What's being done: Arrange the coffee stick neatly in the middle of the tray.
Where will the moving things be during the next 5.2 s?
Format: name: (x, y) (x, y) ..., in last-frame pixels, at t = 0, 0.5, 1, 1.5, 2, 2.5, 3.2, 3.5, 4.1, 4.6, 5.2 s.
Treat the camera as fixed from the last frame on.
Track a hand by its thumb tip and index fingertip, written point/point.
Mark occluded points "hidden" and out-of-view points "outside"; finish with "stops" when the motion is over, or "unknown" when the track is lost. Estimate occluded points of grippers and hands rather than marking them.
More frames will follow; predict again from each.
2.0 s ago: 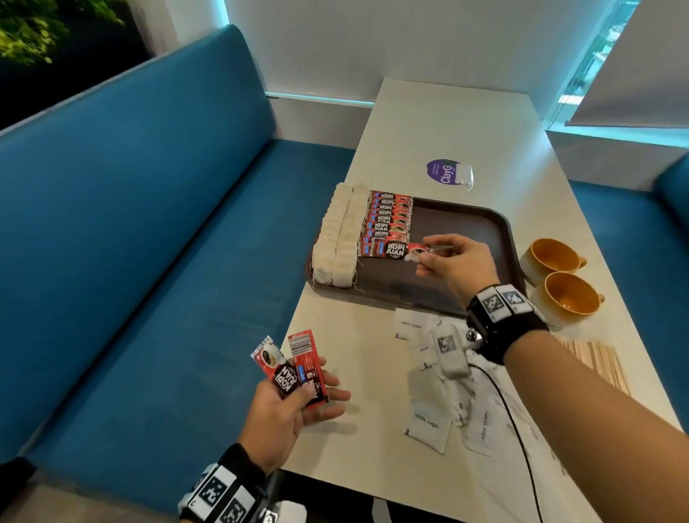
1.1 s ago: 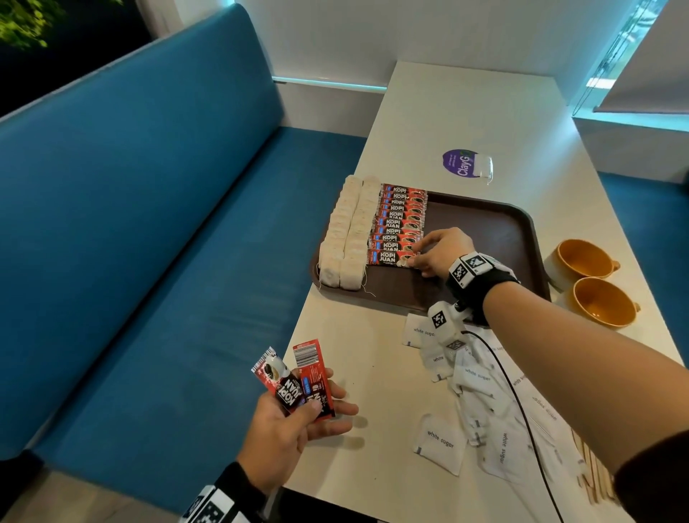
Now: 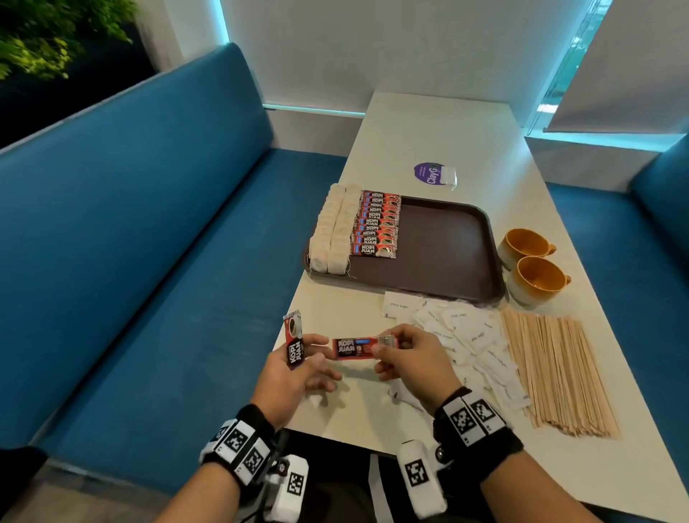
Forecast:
red Kopi Juan coffee stick: (363, 347) (331, 346) (341, 348) (359, 346) (343, 351) (358, 305) (372, 254) stops
red Kopi Juan coffee stick: (294, 341) (304, 335) (299, 336) (307, 339) (305, 338) (303, 334) (318, 334) (324, 338) (338, 341) (343, 354) (392, 267)
left hand: (320, 357)/(324, 347) (319, 347)/(325, 340) (315, 350)/(318, 344) (313, 352)/(326, 344) (321, 353)/(322, 348) (306, 348)/(319, 342) (310, 353)/(316, 339) (311, 356)/(314, 343) (317, 350)/(316, 348) (319, 348)/(312, 352) (337, 313)/(342, 303)
right hand: (376, 350)/(380, 347) (324, 373)/(314, 359) (351, 351)/(357, 333) (360, 348)/(354, 332) (370, 349)/(365, 339) (383, 310)/(383, 298) (386, 257)/(389, 250) (385, 257)/(391, 250) (357, 323)/(355, 311) (372, 362)/(370, 348) (410, 278)/(413, 267)

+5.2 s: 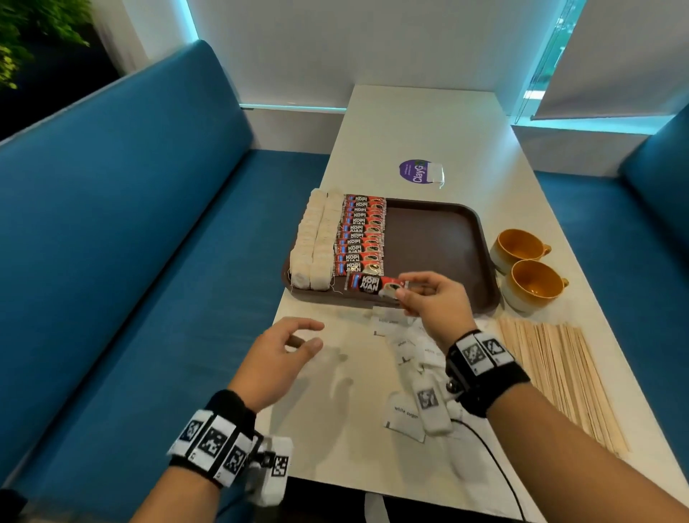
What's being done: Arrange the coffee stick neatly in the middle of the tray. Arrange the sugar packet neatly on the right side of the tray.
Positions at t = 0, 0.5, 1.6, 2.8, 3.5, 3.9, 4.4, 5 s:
red Kopi Juan coffee stick: (377, 285) (357, 277) stops
bunch of white sugar packets: hidden hidden hidden hidden hidden (421, 366) (331, 363) (335, 380)
left hand: (319, 339)/(324, 328) (360, 315)/(343, 282) (429, 349)/(437, 315) (404, 378)/(410, 341) (431, 376)/(433, 345) (425, 379)/(431, 359) (338, 366)/(335, 362) (339, 381)/(338, 371)
right hand: (397, 294)/(400, 282) (376, 279)/(379, 271) (476, 329)/(478, 321) (474, 355)/(463, 321) (469, 369)/(453, 325) (472, 373)/(467, 356) (458, 395)/(454, 367) (453, 394)/(458, 377)

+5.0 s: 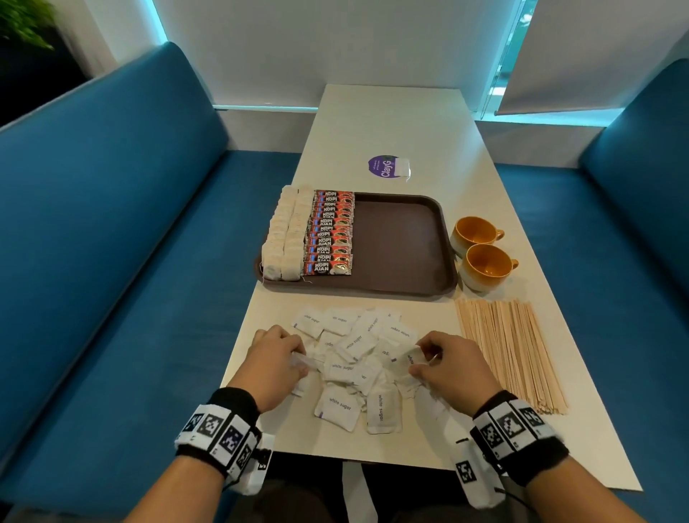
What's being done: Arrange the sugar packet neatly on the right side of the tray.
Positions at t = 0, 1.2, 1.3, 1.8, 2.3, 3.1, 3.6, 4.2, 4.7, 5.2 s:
bunch of white sugar packets: (304, 361) (311, 327) (309, 330) (289, 350) (342, 364) (307, 374) (332, 393) (278, 354) (330, 357) (310, 358)
white sugar packet: (383, 410) (383, 410) (383, 410) (383, 410) (383, 410) (382, 412) (386, 392) (421, 339) hidden hidden
left hand: (308, 362)/(306, 353) (312, 333)/(315, 319) (308, 334)/(310, 322) (289, 342)/(290, 343) (317, 321)/(369, 335) (320, 378)/(309, 382) (348, 407)/(333, 383) (294, 350)/(291, 334) (340, 373)/(342, 345) (327, 374)/(314, 368)
right hand: (411, 366)/(416, 351) (369, 355)/(342, 330) (370, 355)/(342, 331) (378, 354)/(370, 342) (347, 362)/(347, 349) (376, 414)/(394, 389) (390, 407)/(395, 390) (420, 345)/(419, 334) (393, 361)/(395, 331) (396, 365)/(402, 345)

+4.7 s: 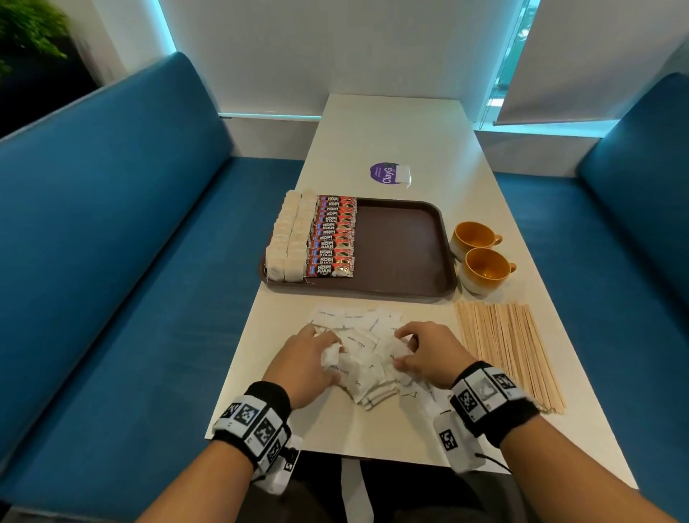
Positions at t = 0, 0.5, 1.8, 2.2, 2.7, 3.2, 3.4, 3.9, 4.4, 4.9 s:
bunch of white sugar packets: (332, 356) (312, 356) (349, 373) (338, 373) (304, 383) (300, 385) (300, 384) (300, 384) (303, 385) (307, 389)
white sugar packet: hidden hidden hidden hidden (393, 332) (397, 326) (356, 367) (352, 379) (361, 370) (314, 377)
left hand: (342, 372)/(344, 344) (329, 371)/(317, 365) (363, 345)/(382, 348) (355, 351)/(364, 342) (333, 374)/(323, 346) (313, 369)/(308, 353) (311, 363)/(309, 354) (310, 359)/(312, 354) (302, 355)/(315, 353) (293, 353)/(330, 353)
right hand: (394, 361)/(395, 332) (396, 364)/(403, 344) (352, 374)/(357, 345) (343, 383)/(357, 369) (388, 340)/(398, 310) (390, 330)/(395, 322) (354, 382)/(355, 349) (353, 395)/(351, 364) (357, 378)/(365, 364) (305, 392)/(315, 366)

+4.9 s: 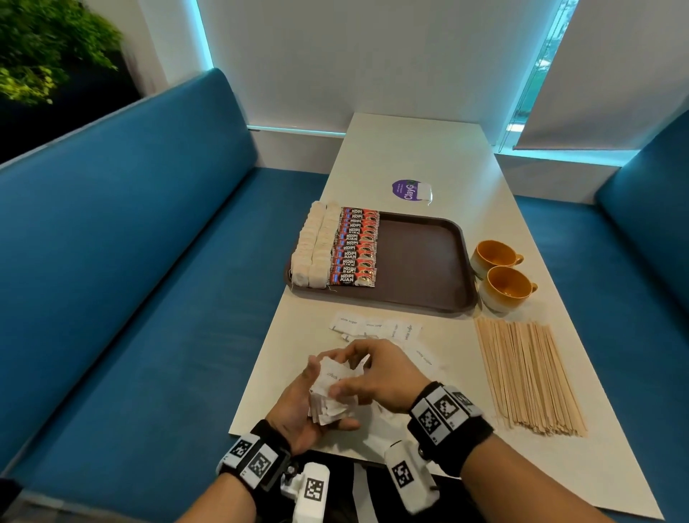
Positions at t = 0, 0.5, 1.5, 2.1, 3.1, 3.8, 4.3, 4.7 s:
bunch of white sugar packets: (333, 390) (323, 386) (314, 384) (313, 387) (320, 388) (323, 385) stops
white sugar packet: hidden hidden hidden hidden hidden (394, 333) (422, 321) (424, 357)
left hand: (324, 353)/(354, 358) (341, 391)/(339, 353) (337, 377)/(327, 358) (321, 356)/(326, 361) (337, 382)/(335, 358) (343, 373)/(332, 363) (336, 363)/(337, 360) (338, 365)/(338, 358)
right hand: (331, 393)/(341, 369) (390, 354)/(401, 348) (356, 363)/(351, 340) (370, 359)/(368, 345) (394, 320)/(399, 323) (385, 346)/(389, 312) (417, 320)/(419, 311) (418, 366)/(423, 334)

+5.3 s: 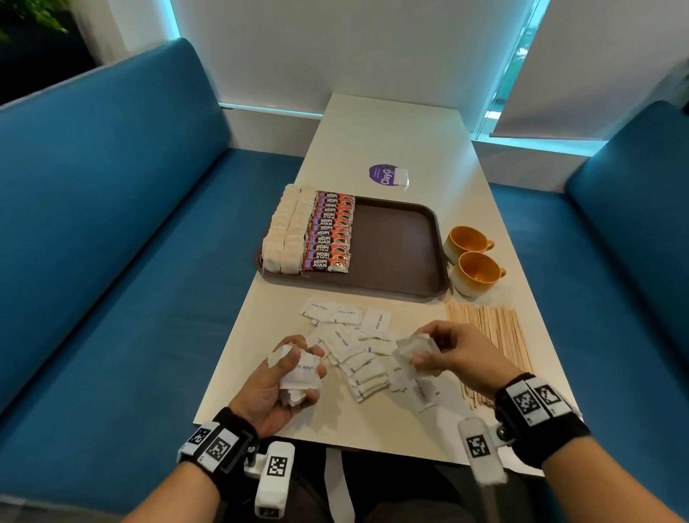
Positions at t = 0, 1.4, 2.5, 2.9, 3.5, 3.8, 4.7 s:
white sugar packet: (416, 352) (305, 361) hidden hidden hidden hidden hidden
white sugar packet: hidden hidden (407, 367) (416, 352) (407, 362) (401, 366) (299, 354)
left hand: (306, 353)/(308, 345) (278, 337)/(320, 335) (293, 340)/(303, 346) (302, 360)/(303, 340) (309, 366)/(305, 343) (308, 366)/(306, 344) (273, 330)/(314, 335)
right hand: (414, 363)/(412, 344) (299, 385)/(313, 348) (397, 377)/(409, 353) (411, 359)/(414, 352) (392, 374)/(408, 340) (394, 380)/(406, 369) (289, 368)/(308, 347)

